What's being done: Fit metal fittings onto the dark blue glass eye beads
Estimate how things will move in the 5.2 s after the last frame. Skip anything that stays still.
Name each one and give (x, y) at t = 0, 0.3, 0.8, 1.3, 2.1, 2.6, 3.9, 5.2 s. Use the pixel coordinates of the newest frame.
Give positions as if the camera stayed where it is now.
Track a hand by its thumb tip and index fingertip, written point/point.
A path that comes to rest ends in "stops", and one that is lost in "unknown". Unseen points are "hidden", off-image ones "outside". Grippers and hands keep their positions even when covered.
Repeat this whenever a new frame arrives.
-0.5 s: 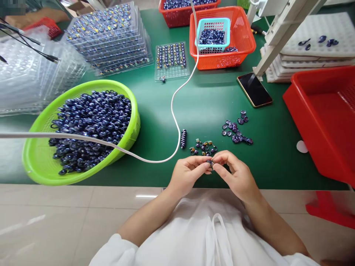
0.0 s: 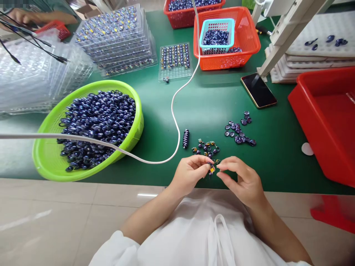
dark blue bead with metal fitting: (212, 169) (214, 169) (218, 167) (219, 172) (220, 174) (221, 175) (224, 174) (222, 165)
left hand: (213, 167)/(213, 165) (217, 167)/(218, 165) (220, 169)/(222, 165) (221, 169)/(221, 168) (222, 172)/(226, 166) (220, 172)/(227, 166) (219, 172)/(226, 169) (222, 163)/(223, 160)
right hand: (220, 173)/(219, 169) (219, 171)/(217, 171) (222, 166)/(223, 168) (225, 179)/(212, 181) (228, 174)/(224, 171) (228, 173)/(224, 171) (226, 169)/(224, 172) (235, 166)/(235, 168)

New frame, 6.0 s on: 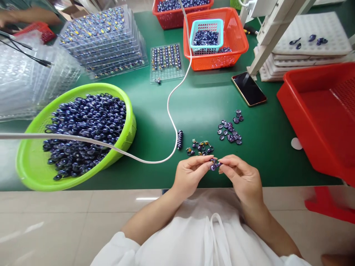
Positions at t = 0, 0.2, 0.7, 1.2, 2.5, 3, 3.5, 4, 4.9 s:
dark blue bead with metal fitting: (214, 166) (214, 167) (219, 168) (218, 170) (215, 171) (217, 176) (217, 170) (214, 176) (212, 176)
left hand: (215, 164)/(214, 158) (214, 165)/(215, 159) (215, 170)/(222, 161) (212, 170)/(220, 162) (212, 171)/(215, 167) (216, 175)/(212, 173) (216, 174)/(215, 172) (216, 169)/(213, 173) (220, 186)/(219, 170)
right hand: (221, 166)/(218, 163) (219, 166)/(217, 163) (219, 164)/(217, 160) (218, 167)/(217, 165) (215, 168)/(210, 162) (218, 174)/(211, 168) (218, 171)/(212, 167) (217, 174)/(211, 166) (214, 179)/(208, 176)

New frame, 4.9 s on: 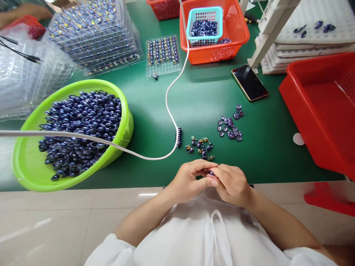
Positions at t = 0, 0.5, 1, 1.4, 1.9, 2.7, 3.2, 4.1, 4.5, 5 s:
dark blue bead with metal fitting: (212, 174) (147, 170) hidden hidden hidden hidden hidden hidden hidden hidden
pile of dark blue caps: (230, 125) (230, 125) (224, 125) (231, 133) (242, 145) (238, 145) stops
dark blue bead with metal fitting: hidden hidden hidden hidden hidden (218, 168) (210, 169) (212, 164) (212, 167) (209, 172)
left hand: (220, 184)/(219, 168) (154, 174)/(156, 166) unknown
right hand: (214, 177)/(208, 174) (235, 136)/(230, 127) (216, 121)/(214, 113) (229, 147)/(221, 142) (212, 149)/(209, 149) (223, 168)/(218, 165) (217, 174)/(209, 171) (220, 170)/(218, 173) (218, 171)/(217, 175) (214, 174)/(211, 176)

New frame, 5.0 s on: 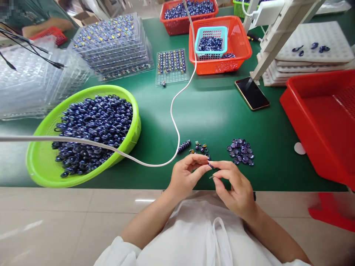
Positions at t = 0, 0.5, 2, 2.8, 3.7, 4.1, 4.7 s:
dark blue bead with metal fitting: (212, 176) (214, 167) (209, 170) (214, 168) (216, 169) (224, 167) (221, 169)
left hand: (211, 167)/(208, 161) (212, 170)/(213, 162) (208, 167)/(208, 166) (215, 172)/(218, 168) (217, 164)/(218, 161) (217, 164)/(216, 160) (215, 164)/(215, 162)
right hand: (217, 179)/(214, 180) (221, 170)/(220, 172) (219, 173)/(216, 170) (217, 168)/(219, 170) (218, 171)/(219, 168) (224, 170)/(228, 162) (224, 173)/(222, 168)

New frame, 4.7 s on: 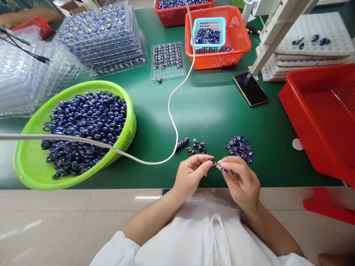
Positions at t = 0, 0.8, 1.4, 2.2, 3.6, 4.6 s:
dark blue bead with metal fitting: (219, 167) (215, 171) (215, 172) (215, 170) (210, 165) (210, 166)
dark blue ring: (212, 160) (214, 167) (214, 168) (214, 167) (211, 162) (211, 163)
left hand: (214, 162)/(213, 160) (214, 169)/(216, 166) (213, 169)/(216, 167) (210, 169)/(215, 168) (208, 161)/(208, 158) (207, 164)/(211, 161)
right hand: (223, 171)/(221, 166) (222, 173)/(218, 171) (222, 171)/(216, 172) (217, 167)/(214, 168) (217, 167)/(216, 160) (214, 166)/(212, 159)

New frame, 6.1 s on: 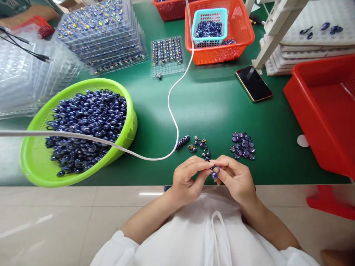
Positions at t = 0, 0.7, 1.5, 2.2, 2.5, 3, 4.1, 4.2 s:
dark blue bead with metal fitting: (215, 173) (215, 165) (217, 171) (209, 173) (182, 181) hidden hidden hidden
dark blue bead with metal fitting: hidden hidden hidden hidden hidden (208, 160) (220, 170) (221, 169)
left hand: (211, 171)/(217, 168) (216, 170)/(217, 165) (220, 180)/(216, 158) (215, 185)/(214, 165) (186, 188)/(188, 169) unknown
right hand: (215, 170)/(211, 165) (221, 165)/(215, 160) (217, 172)/(213, 171) (209, 177)/(204, 174) (198, 184)/(188, 173) (211, 160)/(207, 160) (228, 171)/(226, 171) (231, 171)/(226, 169)

